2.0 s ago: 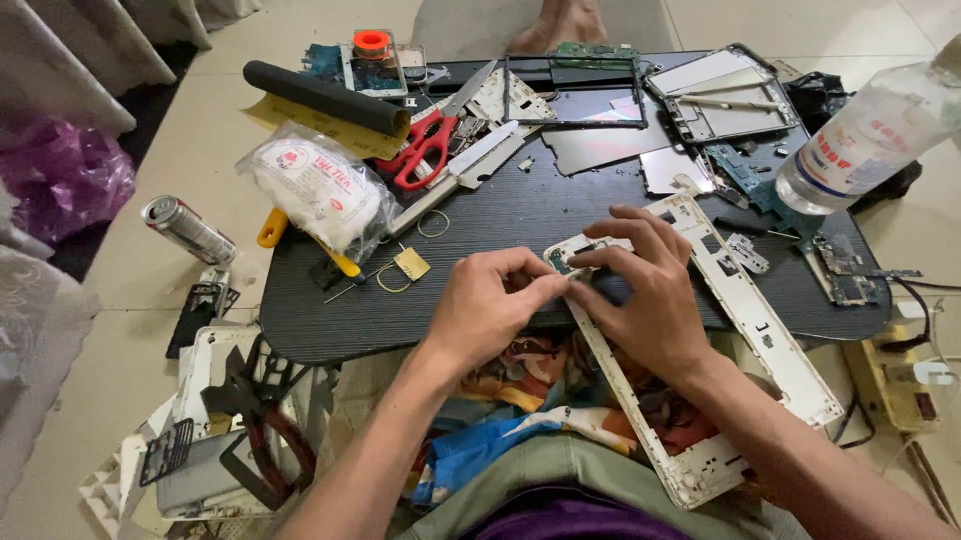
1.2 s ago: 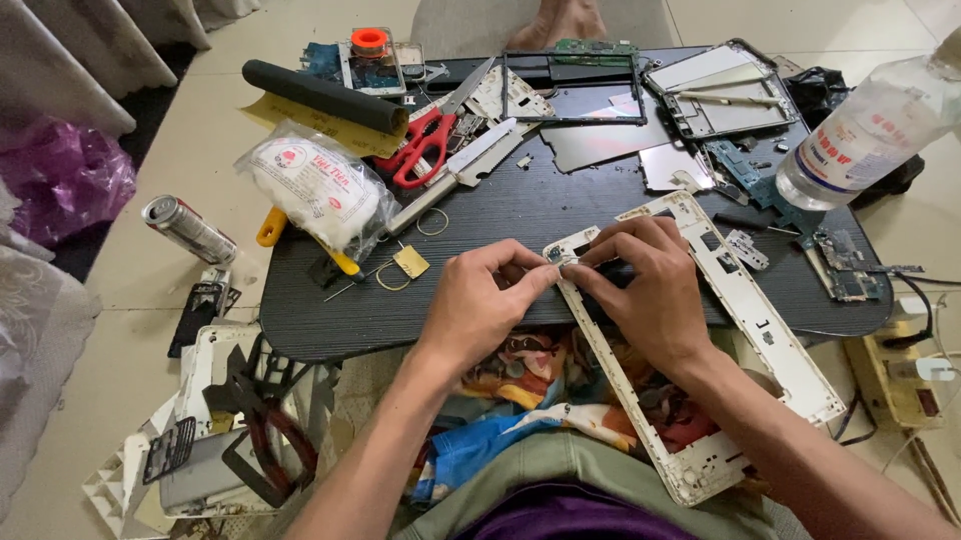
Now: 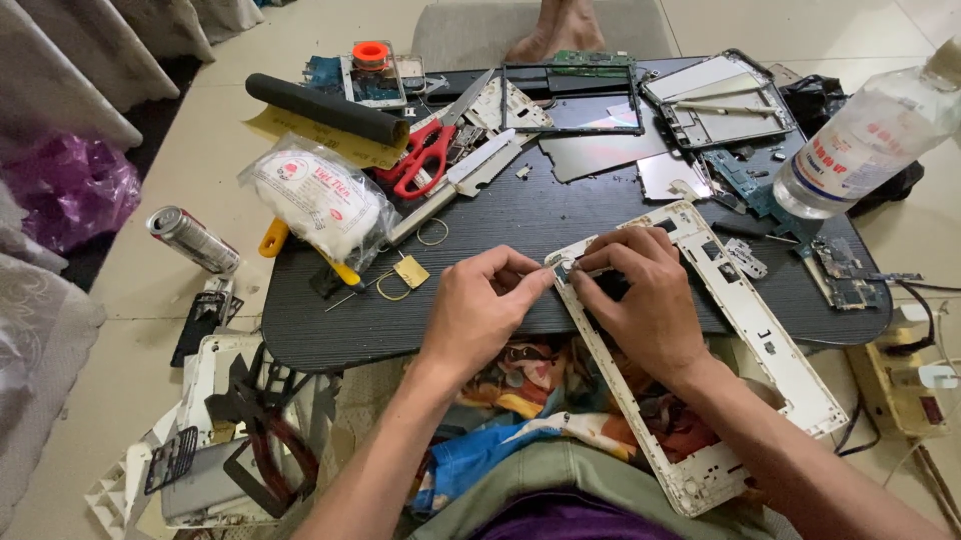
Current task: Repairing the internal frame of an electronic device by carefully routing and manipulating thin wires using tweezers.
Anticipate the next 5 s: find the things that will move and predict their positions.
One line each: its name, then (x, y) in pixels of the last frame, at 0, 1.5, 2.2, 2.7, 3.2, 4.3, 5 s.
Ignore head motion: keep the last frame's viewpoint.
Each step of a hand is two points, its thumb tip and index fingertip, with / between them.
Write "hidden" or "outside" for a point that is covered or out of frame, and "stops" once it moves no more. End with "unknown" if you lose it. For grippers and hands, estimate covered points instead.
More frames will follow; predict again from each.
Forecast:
white tablet inner frame: (695, 355) (696, 354) (701, 357) (701, 341) stops
metal tweezers: (522, 276) (524, 268) (541, 266) (533, 268) (533, 269) (517, 287) (517, 296)
left hand: (545, 283)/(544, 280) (541, 272)/(542, 271) (547, 267)/(540, 274) (531, 277)/(530, 278) (527, 278)/(524, 283) (513, 296)/(508, 300) (512, 306)/(504, 310)
right hand: (578, 267)/(581, 266) (548, 284)/(576, 234) (550, 292)/(579, 218) (551, 303)/(568, 225) (552, 308)/(566, 233) stops

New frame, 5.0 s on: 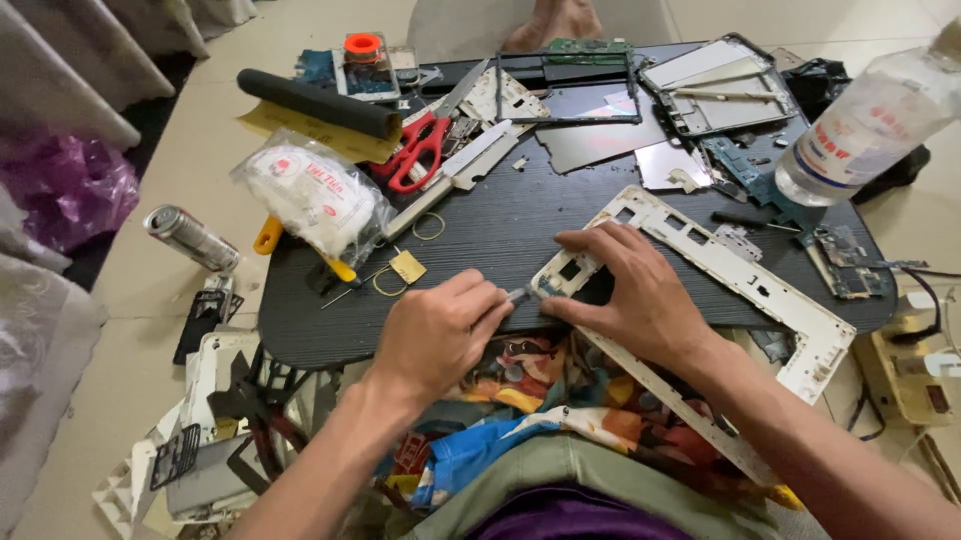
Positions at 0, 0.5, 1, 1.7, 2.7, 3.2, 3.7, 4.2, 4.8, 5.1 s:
white tablet inner frame: (695, 330) (693, 325) (691, 327) (687, 327) (686, 327) stops
metal tweezers: (510, 295) (501, 285) (518, 299) (514, 292) (513, 265) (513, 251) (472, 254) (466, 289) (501, 329) (507, 338)
left hand: (506, 306)/(498, 310) (512, 290)/(507, 291) (523, 305)/(517, 309) (517, 299)/(512, 303) (504, 284)/(502, 290) (504, 249)/(501, 234) (508, 247)/(509, 243) (505, 287)/(503, 281) (521, 307)/(527, 302) (533, 307)/(535, 304)
right hand: (543, 303)/(556, 236) (544, 292)/(559, 257) (559, 267)/(558, 261) (555, 269)/(557, 264) (556, 258)/(553, 247) (548, 242)/(546, 248) (538, 255)/(546, 258) (544, 270)/(541, 235) (542, 265)/(548, 241) (540, 264)/(549, 242)

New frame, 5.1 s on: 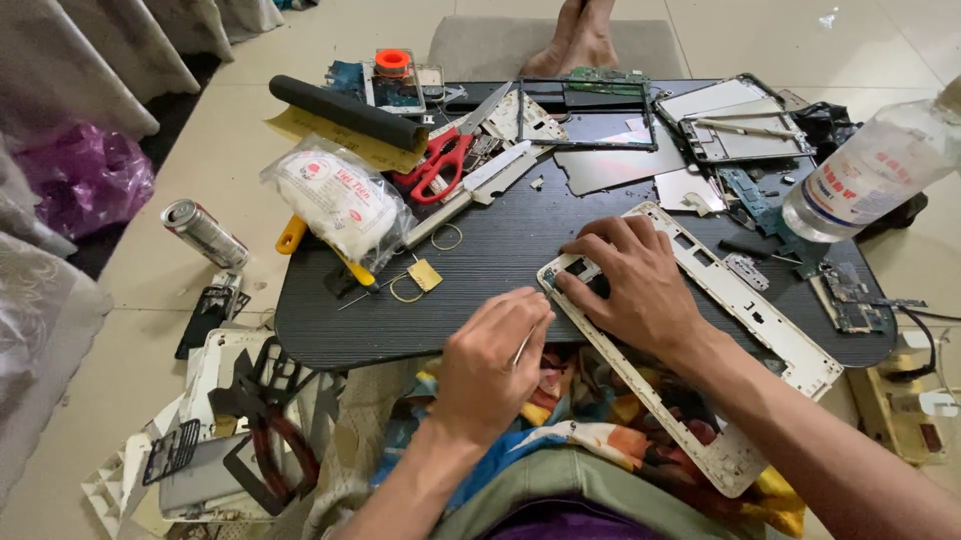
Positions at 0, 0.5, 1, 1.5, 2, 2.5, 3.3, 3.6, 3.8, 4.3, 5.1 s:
metal tweezers: (524, 343) (500, 305) (512, 317) (514, 322) (478, 284) (491, 275) (496, 296) (506, 304) (516, 313) (533, 349) (531, 339)
left hand: (551, 315)/(553, 311) (530, 296)/(532, 296) (536, 305)/(539, 299) (540, 307)/(541, 300) (513, 273)/(512, 277) (536, 274)/(533, 273) (527, 289)/(527, 286) (531, 294)/(536, 292) (541, 305)/(544, 299) (550, 327)/(558, 320) (550, 323)/(551, 312)
right hand: (557, 275)/(566, 254) (557, 277)/(566, 255) (556, 277)/(568, 253) (556, 276)/(567, 253) (563, 275)/(562, 250) (558, 282)/(571, 282) (566, 284)/(564, 257) stops

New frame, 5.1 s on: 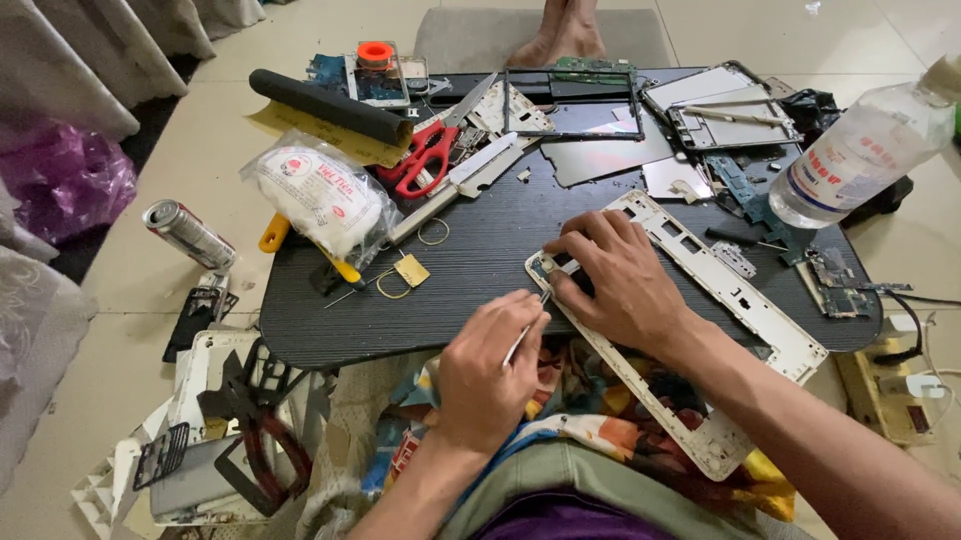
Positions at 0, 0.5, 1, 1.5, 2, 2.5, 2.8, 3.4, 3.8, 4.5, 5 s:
metal tweezers: (521, 334) (514, 326) (516, 332) (525, 336) (511, 330) (483, 296) (481, 294) (474, 296) (494, 308) (526, 343) (511, 321)
left hand: (540, 318)/(540, 307) (541, 307)/(538, 302) (546, 311)/(537, 306) (556, 319)/(548, 313) (533, 318)/(530, 304) (517, 282)/(518, 289) (519, 283)/(515, 287) (512, 283)/(508, 286) (525, 295)/(528, 296) (546, 323)/(547, 310) (540, 306)/(538, 304)
right hand: (556, 277)/(556, 251) (553, 275)/(551, 253) (555, 274)/(553, 253) (557, 273)/(554, 251) (558, 273)/(555, 250) (554, 287)/(554, 283) (549, 286)/(557, 283) (558, 281)/(557, 265) (571, 278)/(556, 255) stops

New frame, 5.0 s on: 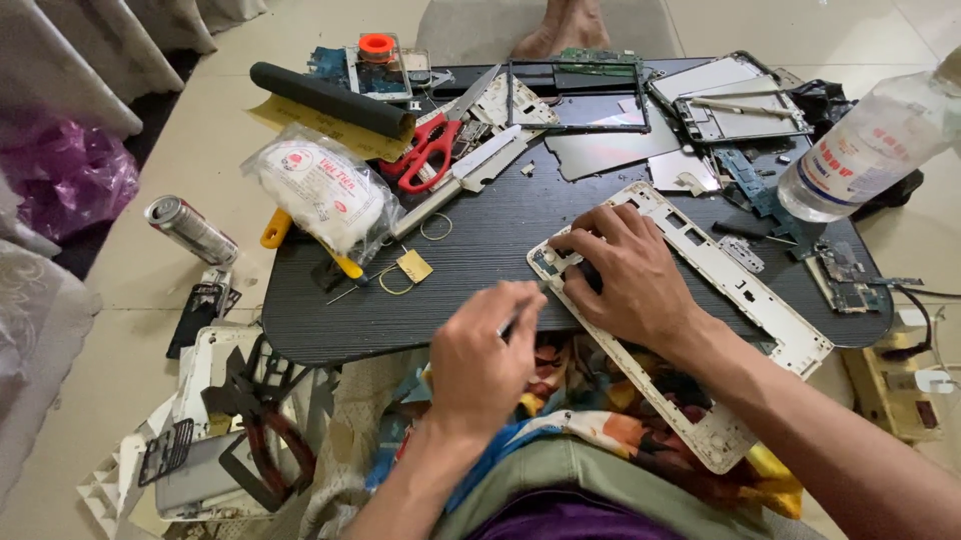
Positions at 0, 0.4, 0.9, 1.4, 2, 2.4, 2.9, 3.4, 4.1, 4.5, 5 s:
metal tweezers: (514, 316) (508, 302) (488, 296) (486, 279) (467, 261) (465, 250) (474, 240) (475, 231) stops
thin metal pin tool: (353, 288) (353, 288) (353, 288) (353, 288) (353, 288) (353, 288) (353, 288) hidden hidden (417, 294) (505, 250)
left hand: (543, 301)/(541, 300) (532, 290)/(533, 288) (524, 282)/(529, 289) (529, 273)/(524, 275) (502, 256)/(500, 258) (503, 247)/(500, 250) (488, 256)/(495, 214) (388, 268)/(395, 260) (427, 246)/(430, 246) (417, 228)/(424, 222) (476, 255)/(480, 253)
right hand: (573, 270)/(558, 249) (570, 271)/(559, 249) (553, 277)/(556, 244) (553, 276)/(560, 271) (576, 239)/(578, 224) (552, 260)/(566, 235) (555, 254)/(565, 231) (553, 254)/(563, 232) (537, 293)/(544, 240) (548, 286)/(552, 245) (550, 287)/(550, 245)

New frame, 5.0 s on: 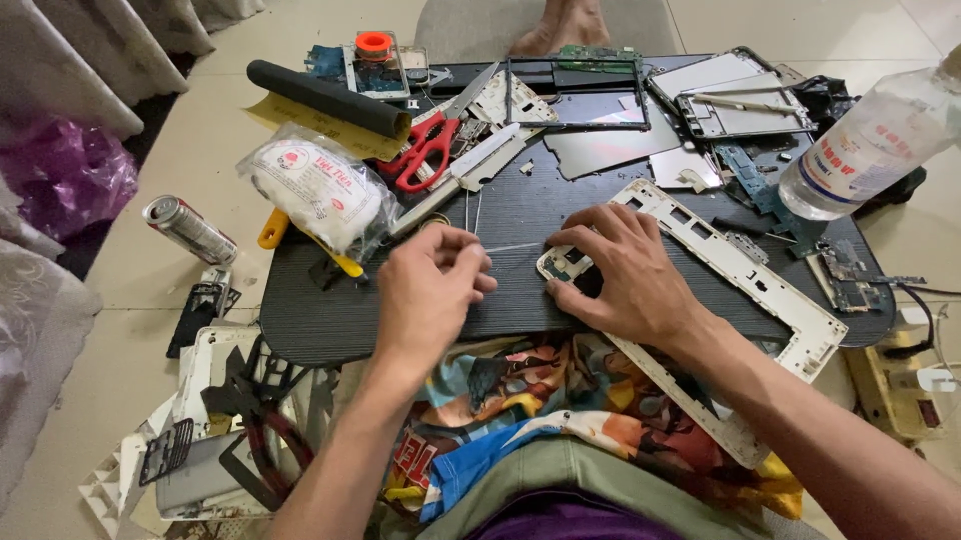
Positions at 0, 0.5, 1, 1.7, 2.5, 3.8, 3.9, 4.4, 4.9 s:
white tablet inner frame: (694, 320) (694, 318) (694, 317) (702, 325) (715, 343) stops
thin metal pin tool: (503, 249) (513, 268) (515, 271) (530, 270) (548, 269) (560, 267) (559, 270) (546, 273) (546, 278)
left hand: (475, 255)/(478, 253) (495, 275)/(494, 277) (501, 274)/(498, 280) (519, 273)/(508, 292) (536, 265)/(526, 288) (551, 269)/(549, 290) (548, 270)/(548, 290) (529, 272)/(524, 297) (527, 276)/(524, 303)
right hand: (550, 286)/(549, 243) (551, 286)/(550, 247) (551, 289)/(555, 247) (550, 294)/(560, 255) (551, 279)/(572, 251) stops

